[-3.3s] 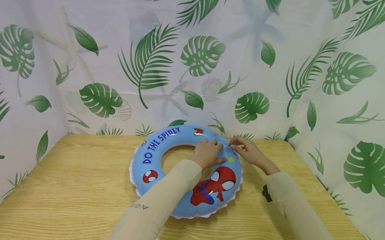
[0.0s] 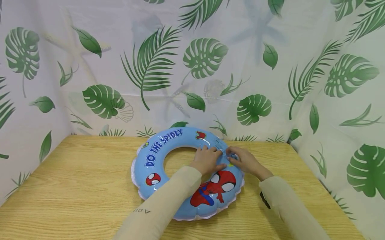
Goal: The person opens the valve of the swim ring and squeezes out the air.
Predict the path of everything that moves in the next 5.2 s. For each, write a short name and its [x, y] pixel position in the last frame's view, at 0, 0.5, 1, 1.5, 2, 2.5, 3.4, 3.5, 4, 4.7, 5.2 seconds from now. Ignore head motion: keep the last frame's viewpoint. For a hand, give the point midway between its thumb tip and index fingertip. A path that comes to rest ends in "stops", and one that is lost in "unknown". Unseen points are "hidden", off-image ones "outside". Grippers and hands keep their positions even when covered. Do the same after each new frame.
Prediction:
left hand: [227, 155] [226, 156] [224, 156] [207, 150] [182, 144] [177, 147] [178, 150] [178, 151] unknown

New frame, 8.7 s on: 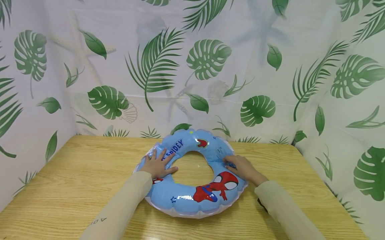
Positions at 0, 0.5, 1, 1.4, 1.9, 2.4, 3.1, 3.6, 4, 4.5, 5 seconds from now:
right hand: [228, 161] [228, 161] [228, 162] [228, 163] [228, 161] [221, 166] [217, 178] unknown

